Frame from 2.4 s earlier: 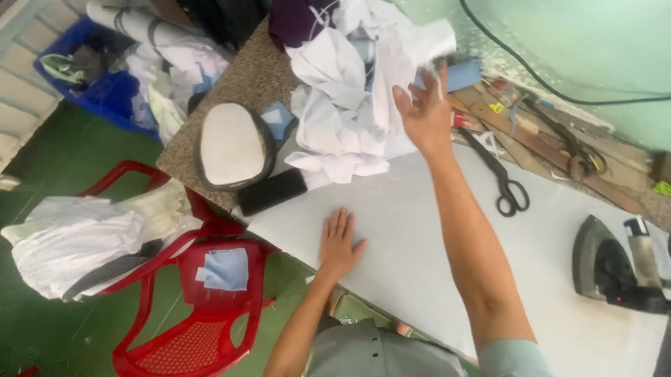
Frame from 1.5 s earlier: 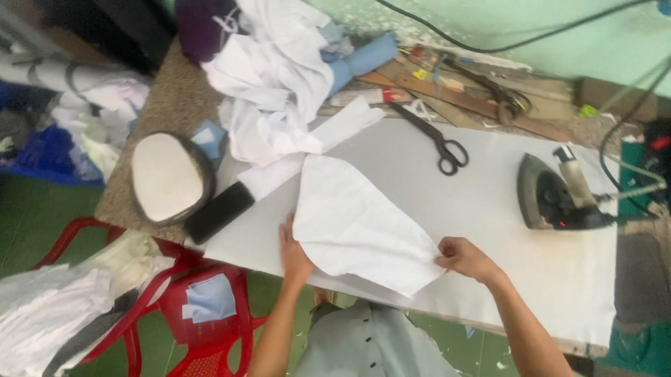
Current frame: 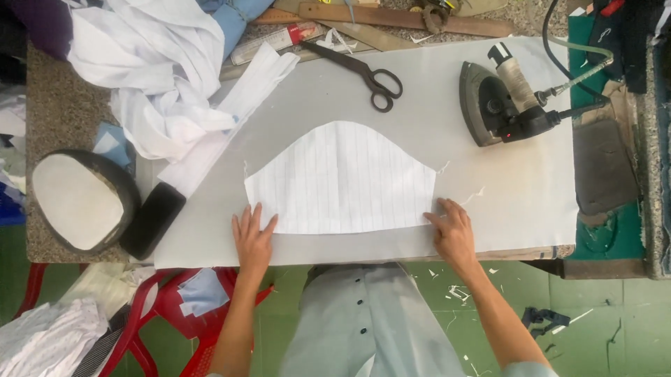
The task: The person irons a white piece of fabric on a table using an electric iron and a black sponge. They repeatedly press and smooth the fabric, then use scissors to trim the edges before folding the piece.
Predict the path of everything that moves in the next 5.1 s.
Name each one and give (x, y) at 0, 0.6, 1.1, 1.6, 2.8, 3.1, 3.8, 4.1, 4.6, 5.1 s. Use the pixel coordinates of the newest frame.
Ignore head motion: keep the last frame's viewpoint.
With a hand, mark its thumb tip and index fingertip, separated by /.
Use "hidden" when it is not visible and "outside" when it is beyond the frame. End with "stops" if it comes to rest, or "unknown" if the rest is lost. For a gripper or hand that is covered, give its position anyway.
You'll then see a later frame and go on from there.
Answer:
electric steam iron: (499, 103) (499, 103) (499, 103) (502, 129) (442, 207) stops
left hand: (267, 227)/(278, 218) (349, 198)/(339, 172) (361, 198)/(347, 172) (475, 268)/(484, 238) (407, 199)/(408, 167) (407, 197)/(408, 167) (399, 194)/(405, 164) (315, 179)/(307, 156) (382, 219)/(378, 184) (402, 220)/(396, 186)
right hand: (440, 222)/(427, 216) (420, 185)/(431, 170) (504, 134)/(528, 98) (501, 112)/(516, 104) (445, 186)/(457, 205) (446, 183)/(460, 202) (450, 181)/(467, 201) (443, 188)/(467, 196) (438, 242)/(468, 206) (432, 227)/(470, 198)

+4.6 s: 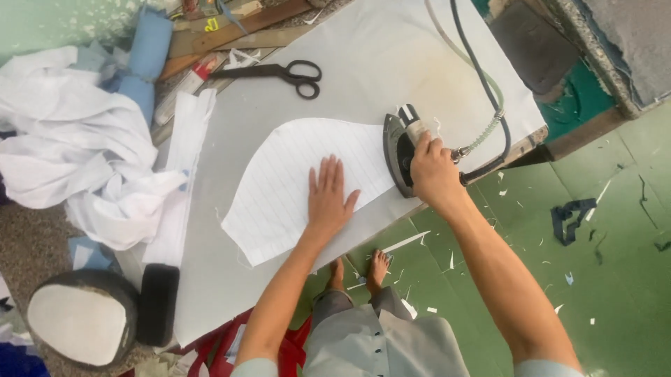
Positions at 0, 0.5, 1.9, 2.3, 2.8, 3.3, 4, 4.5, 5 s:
electric steam iron: (413, 153) (410, 155) (409, 138) (414, 149) (418, 143) (416, 142) (412, 139) (449, 86) (453, 64)
black rectangular sponge block: (158, 304) (158, 304) (158, 304) (158, 304) (210, 285) (341, 188) (342, 171) (376, 154) (410, 136)
left hand: (360, 191)/(341, 162) (378, 182)/(359, 155) (330, 97)/(309, 74) (246, 239)/(217, 232) (228, 283)/(196, 280) (361, 196)/(347, 172) (361, 178)/(346, 156) (394, 161)/(377, 139) (433, 133)/(404, 127)
right hand: (423, 185)/(431, 139) (410, 175)/(429, 131) (397, 120)/(422, 128) (404, 114)/(434, 120) (412, 113)/(427, 113) (399, 120)/(422, 122) (400, 118)/(422, 124) (434, 69)/(458, 67) (482, 98)/(477, 57)

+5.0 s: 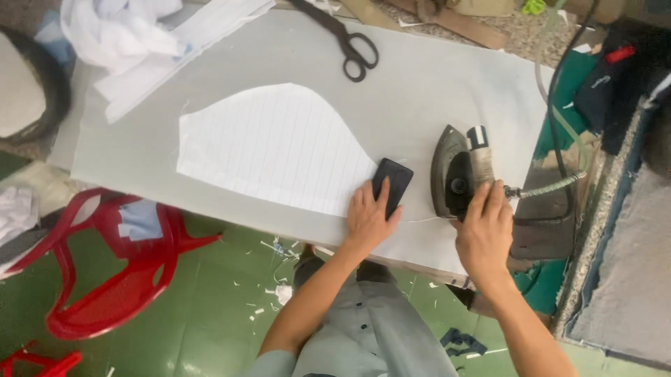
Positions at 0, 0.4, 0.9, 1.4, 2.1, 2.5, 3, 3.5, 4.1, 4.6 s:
electric steam iron: (463, 174) (458, 180) (280, 199) (214, 183) (202, 176) (217, 187) (184, 177) (164, 173) (144, 169) (141, 167)
black rectangular sponge block: (385, 192) (381, 197) (381, 197) (381, 197) (385, 180) (372, 186) (330, 191) (290, 186) (268, 182) (273, 180)
left hand: (401, 207)/(386, 180) (336, 204)/(328, 174) (221, 194)/(200, 171) (193, 180)/(172, 157) (384, 227)/(376, 233) (380, 202)/(373, 198) (329, 200)/(330, 183) (287, 203)/(288, 175) (268, 204)/(262, 171) (276, 204)/(265, 167)
right hand: (460, 219)/(485, 188) (462, 157)/(472, 159) (265, 202)/(275, 173) (199, 182)/(218, 167) (171, 172)/(187, 159) (189, 186)/(210, 174) (156, 179)/(180, 165) (136, 175)/(158, 159) (116, 171)/(137, 154) (112, 167)/(132, 152)

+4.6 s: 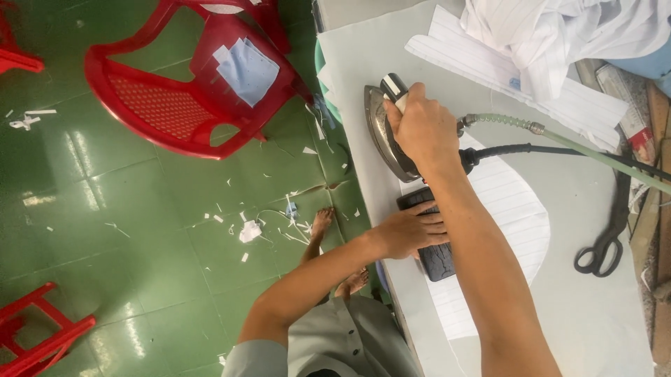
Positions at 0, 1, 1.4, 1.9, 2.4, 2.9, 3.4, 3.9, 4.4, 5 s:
electric steam iron: (403, 130) (401, 120) (507, 108) (458, 258) (459, 289) (464, 330) (454, 294) (437, 208) (452, 139) (457, 141)
black rectangular sponge block: (429, 234) (423, 236) (415, 184) (426, 152) (428, 150) (429, 151) (425, 151) (379, 89) (363, 156) (424, 219)
left hand: (416, 258)/(456, 236) (416, 258)/(443, 242) (408, 204)/(445, 195) (429, 160)/(441, 151) (429, 163)/(443, 150) (429, 168)/(442, 150) (421, 178)/(443, 149) (380, 112)/(394, 81) (362, 180)/(381, 151) (413, 232)/(446, 227)
right hand: (388, 101)/(413, 110) (381, 93)/(407, 97) (462, 105)/(502, 93) (427, 238)/(450, 240) (433, 271)/(452, 281) (448, 320)/(465, 324) (435, 281)/(455, 287) (415, 192)/(436, 194) (435, 120)/(456, 112) (432, 127)/(458, 128)

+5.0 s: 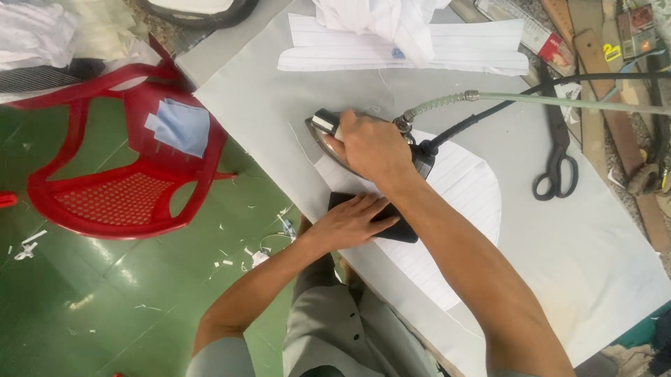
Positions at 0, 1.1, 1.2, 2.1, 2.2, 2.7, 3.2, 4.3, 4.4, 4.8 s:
electric steam iron: (359, 145) (357, 107) (371, 121) (501, 218) (503, 208) (502, 210) (502, 208) (510, 279) (516, 287) (558, 314)
black rectangular sponge block: (374, 217) (319, 183) (316, 182) (435, 144) (434, 143) (427, 148) (427, 148) (425, 149) (425, 150) (429, 223)
left hand: (372, 230)/(394, 218) (324, 200)/(341, 181) (320, 201)/(335, 178) (438, 164)/(457, 138) (437, 163)/(453, 137) (525, 149)/(542, 140) (574, 131)/(601, 111) (432, 178)/(446, 138) (431, 177)/(446, 140) (419, 242)/(452, 225)
right hand: (330, 142)/(354, 132) (327, 93)/(354, 91) (345, 103)/(370, 104) (504, 194)/(517, 212) (507, 186)/(521, 203) (510, 188)/(521, 202) (511, 182)/(522, 205) (524, 262)/(527, 279) (531, 272)/(536, 288) (577, 297)/(584, 313)

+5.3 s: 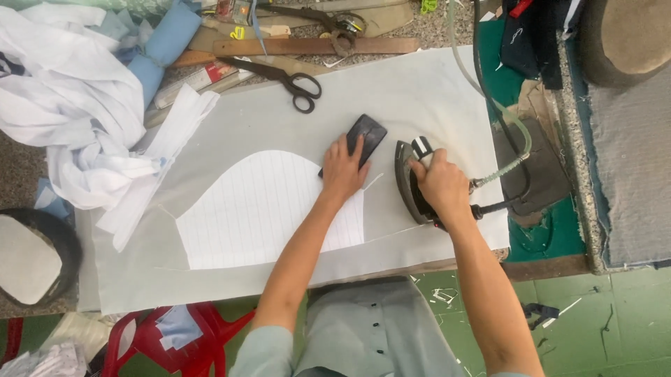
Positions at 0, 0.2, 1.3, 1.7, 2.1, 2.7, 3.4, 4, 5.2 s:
white striped sleeve fabric piece: (273, 212) (273, 212) (295, 205) (309, 207) stops
electric steam iron: (428, 182) (423, 194) (389, 141) (394, 130) (394, 130) (394, 130) (394, 130) (414, 171) (350, 218)
black rectangular sponge block: (355, 145) (388, 133) (384, 79) stops
left hand: (369, 162)/(362, 136) (373, 155)/(375, 127) (273, 206)/(269, 207) (353, 238)/(348, 235) (353, 258)/(343, 238) (333, 235)/(323, 210) (355, 246)/(338, 242) (352, 222)/(342, 210) (323, 194)/(316, 164)
right hand: (410, 164)/(434, 167) (405, 181)/(431, 182) (398, 165)/(398, 135) (405, 150)/(403, 121) (368, 199)/(357, 191) (362, 264)/(363, 231) (403, 145)/(397, 137) (420, 173)/(425, 144) (339, 206)/(362, 200)

